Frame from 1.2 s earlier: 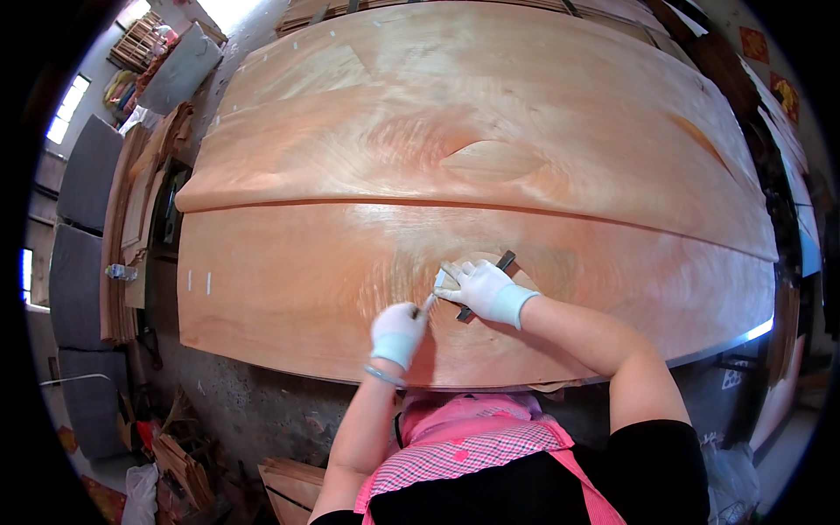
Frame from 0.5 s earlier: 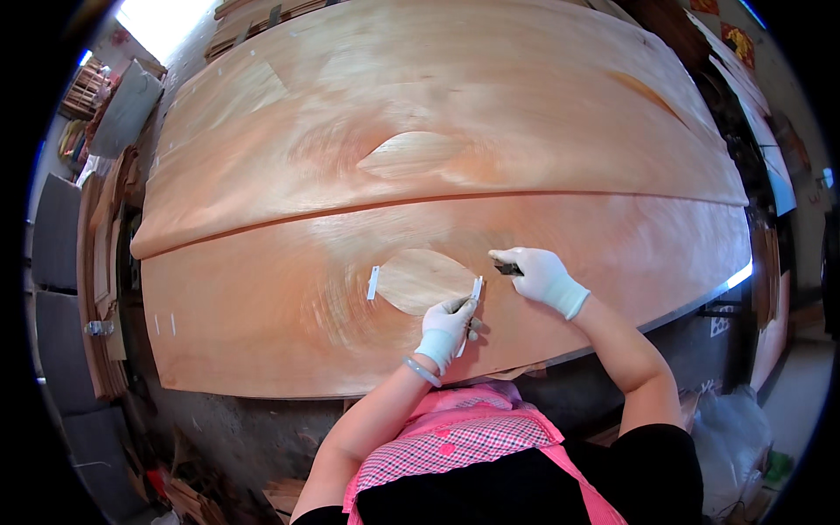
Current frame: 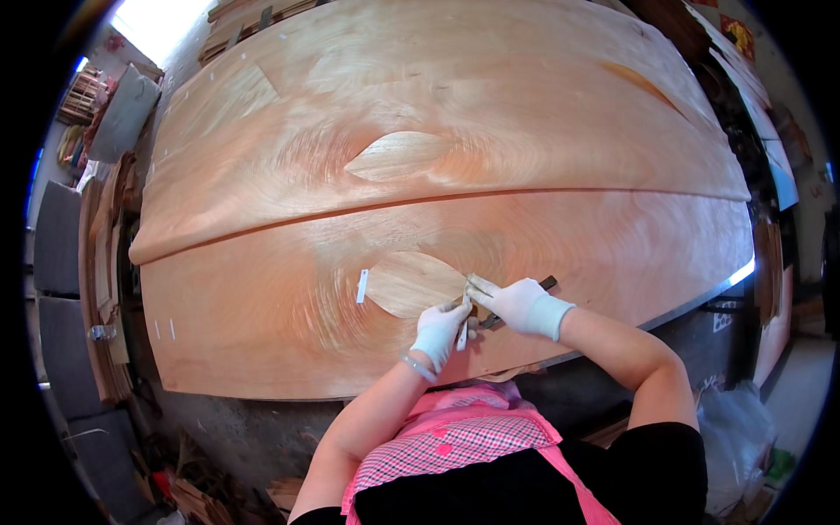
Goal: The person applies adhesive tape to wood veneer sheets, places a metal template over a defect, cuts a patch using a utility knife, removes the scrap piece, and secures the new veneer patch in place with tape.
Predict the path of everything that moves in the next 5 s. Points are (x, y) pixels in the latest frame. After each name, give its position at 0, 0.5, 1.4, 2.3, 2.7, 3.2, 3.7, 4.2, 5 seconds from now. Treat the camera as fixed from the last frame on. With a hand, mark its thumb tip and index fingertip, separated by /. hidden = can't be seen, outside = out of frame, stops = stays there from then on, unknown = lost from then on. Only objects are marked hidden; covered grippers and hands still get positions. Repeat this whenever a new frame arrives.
dark utility knife: (518, 302) (504, 299) (456, 321) (505, 370) (508, 358) (510, 80) (481, 73) (428, 218) (532, 300)
rectangular metal plate: hidden hidden hidden hidden hidden (402, 302) (402, 302) (384, 298) (410, 284)
veneer sheet with taped patch: (433, 282) (433, 282) (433, 282) (422, 289) (414, 285) (365, 169) (328, 145) (415, 122) (415, 122)
white tape strip: (463, 328) (419, 259) (400, 311) (408, 308) (408, 308) hidden hidden hidden hidden
left hand: (468, 303)/(472, 310) (418, 270)/(419, 281) (407, 309)/(407, 322) (333, 392)/(327, 384) (301, 389)/(289, 373) (203, 168)/(188, 143) (371, 228)/(349, 199) (310, 328)/(299, 314) (370, 392)/(353, 363)
right hand: (500, 310)/(470, 293) (489, 311)/(456, 289) (440, 331)/(416, 301) (512, 374)/(500, 344) (518, 354)/(512, 344) (508, 83)/(505, 79) (484, 73)/(481, 65) (439, 219)/(426, 195) (513, 302)/(521, 301)

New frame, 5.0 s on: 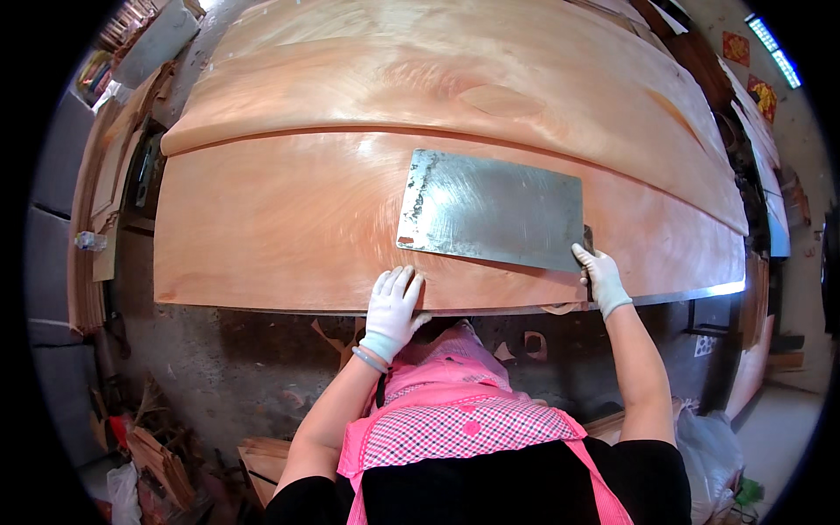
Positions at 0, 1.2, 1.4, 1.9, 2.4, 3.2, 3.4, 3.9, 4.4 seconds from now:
dark utility knife: (588, 247) (593, 317) (577, 276) (564, 305) (524, 250) (525, 231) stops
rectangular metal plate: (492, 210) (496, 287) (478, 258) (484, 219) stops
veneer sheet with round hole: (440, 230) (520, 189) (507, 206) (486, 220) (521, 219) stops
left hand: (427, 315)/(420, 277) (412, 177)/(422, 175) (404, 246)/(407, 245) (405, 295)/(403, 297) (374, 356)/(371, 349) (384, 320)/(382, 317) (395, 310)/(393, 308) (402, 302)/(401, 301) (394, 303)/(393, 303)
right hand: (573, 246)/(574, 250) (581, 315)/(572, 308) (566, 274)/(559, 269) (578, 287)/(568, 284) (530, 261)/(534, 245) (509, 386)/(495, 376) (516, 385)/(499, 371) (505, 369)/(499, 354) (510, 365)/(504, 357)

